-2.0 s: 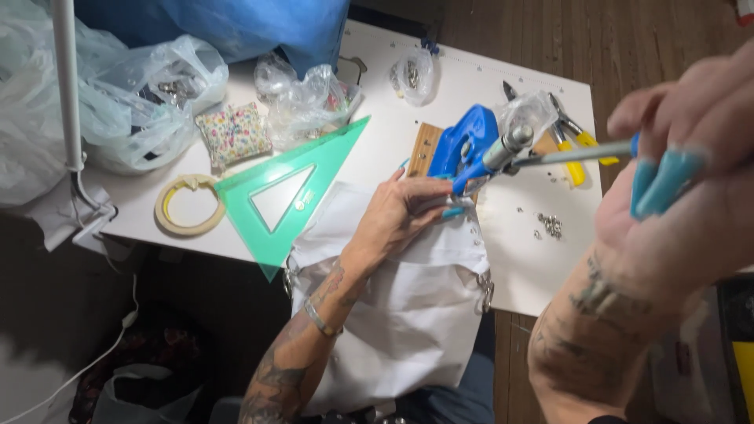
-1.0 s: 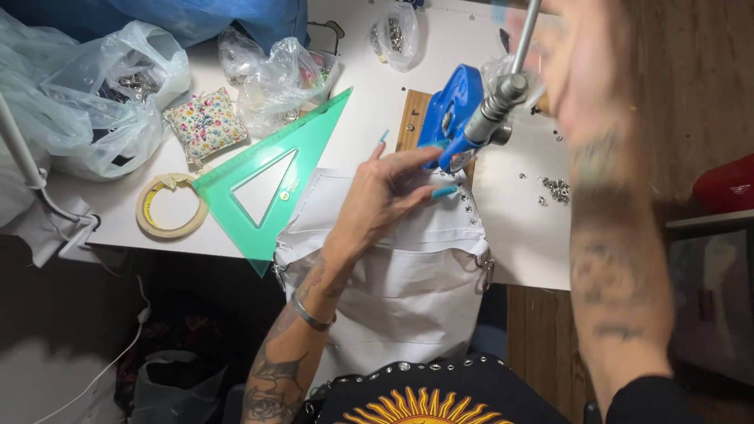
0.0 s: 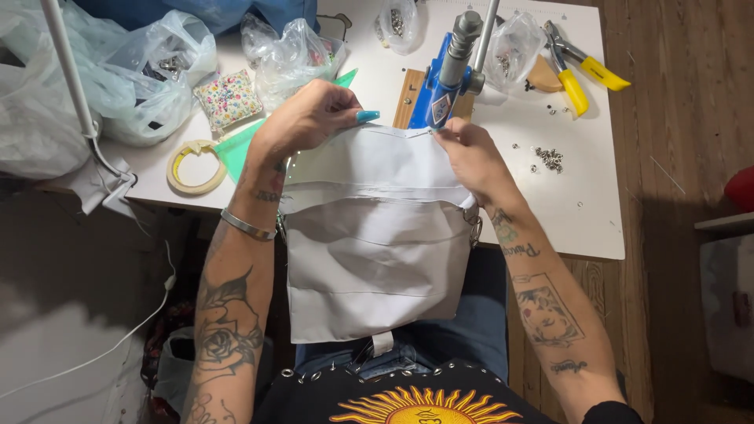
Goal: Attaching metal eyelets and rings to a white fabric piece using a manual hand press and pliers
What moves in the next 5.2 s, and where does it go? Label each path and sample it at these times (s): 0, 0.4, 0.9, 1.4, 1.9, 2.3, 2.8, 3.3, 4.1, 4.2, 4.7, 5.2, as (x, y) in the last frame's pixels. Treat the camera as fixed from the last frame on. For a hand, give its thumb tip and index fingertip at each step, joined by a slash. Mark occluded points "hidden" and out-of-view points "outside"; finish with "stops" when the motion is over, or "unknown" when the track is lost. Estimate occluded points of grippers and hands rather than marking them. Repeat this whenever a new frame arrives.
white fabric piece with eyelets and rings: (377, 230) (372, 225) (369, 214) (366, 234) (368, 246) (317, 192) (373, 276) (370, 286) (341, 286) (341, 287) (331, 288) (337, 277)
small metal press die: hidden hidden hidden hidden (439, 208) (430, 247) (416, 311) (520, 213) (489, 144) (462, 139) (432, 140) (432, 137)
left hand: (372, 114)/(351, 132) (365, 109)/(345, 126) (366, 95)/(346, 107) (366, 139)/(367, 140) (429, 201)/(416, 183) (420, 228)/(408, 244) (375, 280)/(368, 294) (365, 298)/(362, 307) (372, 327)/(363, 324) (376, 329)/(353, 339) (366, 327)/(350, 340) (384, 310)/(363, 328)
right hand: (436, 129)/(445, 149) (436, 125)/(448, 145) (433, 128)/(437, 134) (438, 152)/(435, 156) (447, 203)/(450, 200) (433, 222)/(436, 226) (413, 319)/(405, 296) (512, 211)/(508, 195) (472, 153)/(492, 137) (443, 149)/(466, 135) (416, 143)/(432, 140) (409, 134)/(432, 115)

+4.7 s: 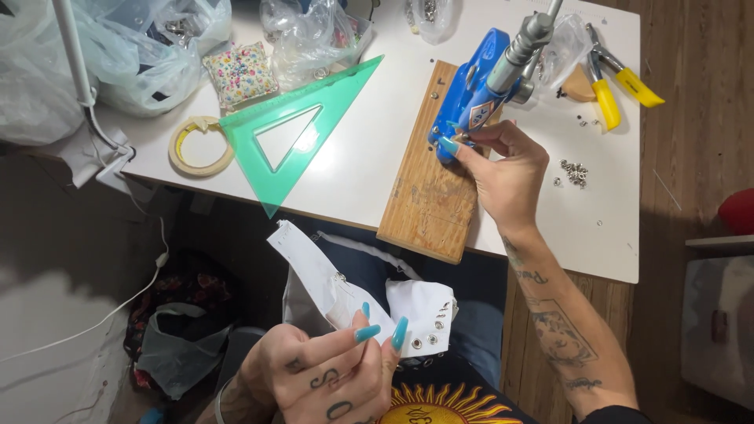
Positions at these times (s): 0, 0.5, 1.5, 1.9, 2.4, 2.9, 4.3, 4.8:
white fabric piece with eyelets and rings: (359, 304) (373, 298) (446, 291) (443, 285) (453, 284) (458, 229) (433, 210) (436, 209)
left hand: (398, 352)/(377, 363) (426, 342)/(398, 357) (479, 322)/(460, 315) (436, 233)/(405, 208) (405, 208)/(392, 215) (398, 178)/(392, 181) (453, 149)/(455, 138) (452, 122)/(446, 138)
right hand: (450, 144)/(470, 143) (445, 134)/(474, 117) (568, 291)/(502, 228) (562, 273)/(557, 264) (533, 260)/(528, 254) (542, 142)/(561, 144) (497, 128)/(509, 109) (496, 126)/(492, 142)

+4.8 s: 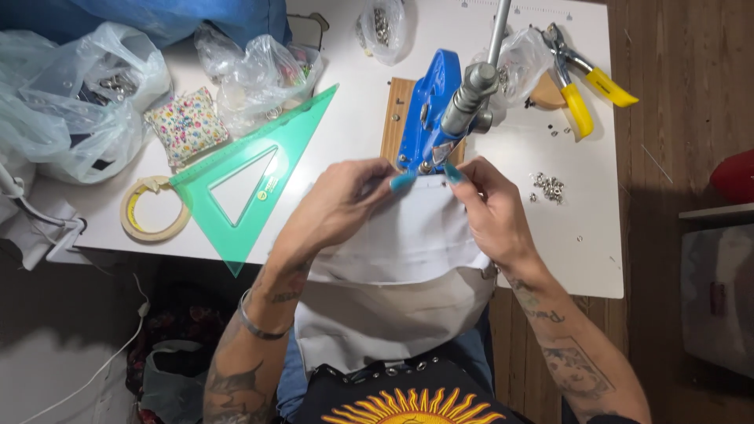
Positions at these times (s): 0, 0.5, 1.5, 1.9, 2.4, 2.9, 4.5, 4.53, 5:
white fabric piece with eyelets and rings: (398, 269) (386, 264) (385, 262) (384, 263) (387, 259) (382, 263) stops
metal lever of the blue hand press: (500, 33) (500, 33) (500, 33) (500, 33) (500, 33) (500, 33) (571, 45) (566, 54) (492, 132)
left hand: (402, 182)/(400, 193) (397, 154)/(395, 168) (404, 155)/(394, 171) (401, 155)/(392, 172) (403, 153)/(396, 173) (432, 183)/(436, 142) (425, 177)/(426, 159) stops
right hand: (453, 173)/(452, 186) (459, 155)/(456, 172) (451, 151)/(454, 167) (450, 155)/(453, 170) (446, 157)/(451, 174) (446, 160)/(450, 176) outside outside (647, 147)/(662, 219)

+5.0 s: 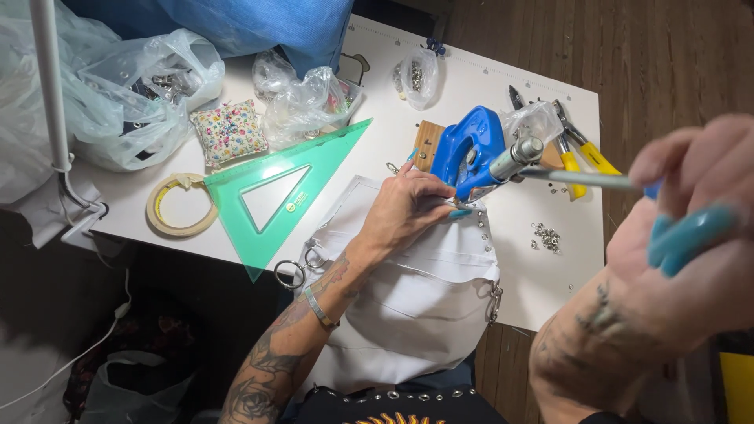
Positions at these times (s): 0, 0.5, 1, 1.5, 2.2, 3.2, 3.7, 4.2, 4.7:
white fabric piece with eyelets and rings: (403, 289) (406, 287) (410, 291) (412, 299) (415, 287) (422, 345) (360, 319) (355, 329) (359, 330)
metal lever of the blue hand press: (583, 179) (552, 202) (622, 204) (584, 143) (562, 107) stops
small metal press die: hidden hidden hidden hidden hidden (476, 300) (486, 366) (480, 398) (481, 405)
left hand: (457, 210)/(454, 195) (458, 212)/(456, 196) (459, 209)/(457, 194) (459, 211)/(459, 193) (428, 211)/(435, 189) (473, 308)/(465, 304) (483, 381)/(471, 374) (476, 393)/(450, 401) (473, 406)/(459, 404)
right hand: (689, 208)/(696, 263) (667, 380)/(586, 362) (722, 333)/(666, 329) unknown

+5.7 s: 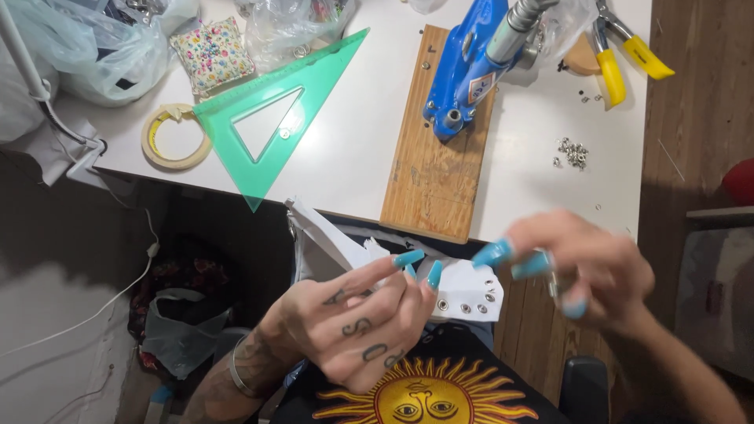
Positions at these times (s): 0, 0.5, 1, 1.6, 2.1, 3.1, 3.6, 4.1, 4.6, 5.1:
white fabric piece with eyelets and rings: (383, 265) (386, 253) (376, 249) (392, 275) (390, 261) (434, 229) (425, 227) (410, 230) (415, 224) (422, 212)
small metal press die: (554, 283) (608, 221) (478, 115) (465, 118) (454, 121) (454, 121) (454, 121) (454, 121) (454, 121) hidden
small silver eyelet: hidden hidden hidden hidden hidden hidden (504, 121) (481, 113) (458, 105) hidden
left hand: (436, 294)/(419, 294) (440, 303)/(449, 286) (428, 286)/(410, 290) (384, 245)/(382, 233) (405, 205)/(400, 196) (416, 175)/(415, 178) (416, 167)/(415, 173) (406, 170)/(408, 174) (415, 152)/(416, 156) (436, 110)/(430, 116)
right hand: (569, 307)/(528, 280) (599, 229)/(630, 181) (459, 119)/(492, 108) (434, 113)/(454, 101) (537, 144)/(509, 130) (556, 158)/(574, 162) (513, 137)/(509, 138) (463, 105)/(462, 106) (554, 98)/(528, 99) (484, 108)/(479, 131)

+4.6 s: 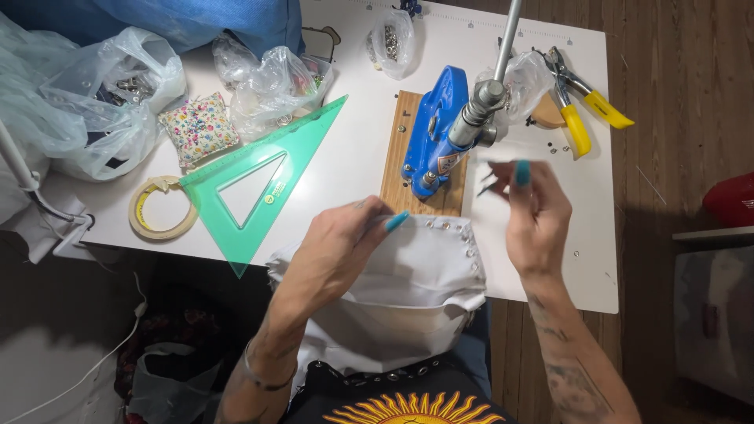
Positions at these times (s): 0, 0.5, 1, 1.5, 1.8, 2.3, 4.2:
white fabric piece with eyelets and rings: (395, 292) (403, 274) (401, 270) (403, 269) (401, 267) (399, 272) (400, 284)
metal lever of the blue hand press: (508, 41) (508, 41) (508, 41) (508, 41) (508, 41) (508, 41) (553, 80)
left hand: (390, 223)/(393, 225) (410, 178)/(405, 183) (407, 171)/(406, 179) (412, 169)/(406, 185) (413, 166)/(406, 187) (411, 177)/(410, 175) (430, 187)/(433, 174)
right hand: (516, 169)/(494, 167) (456, 173)/(453, 194) (453, 175)/(451, 187) (450, 178)/(449, 184) (449, 179)/(446, 185) (450, 180)/(446, 183) outside

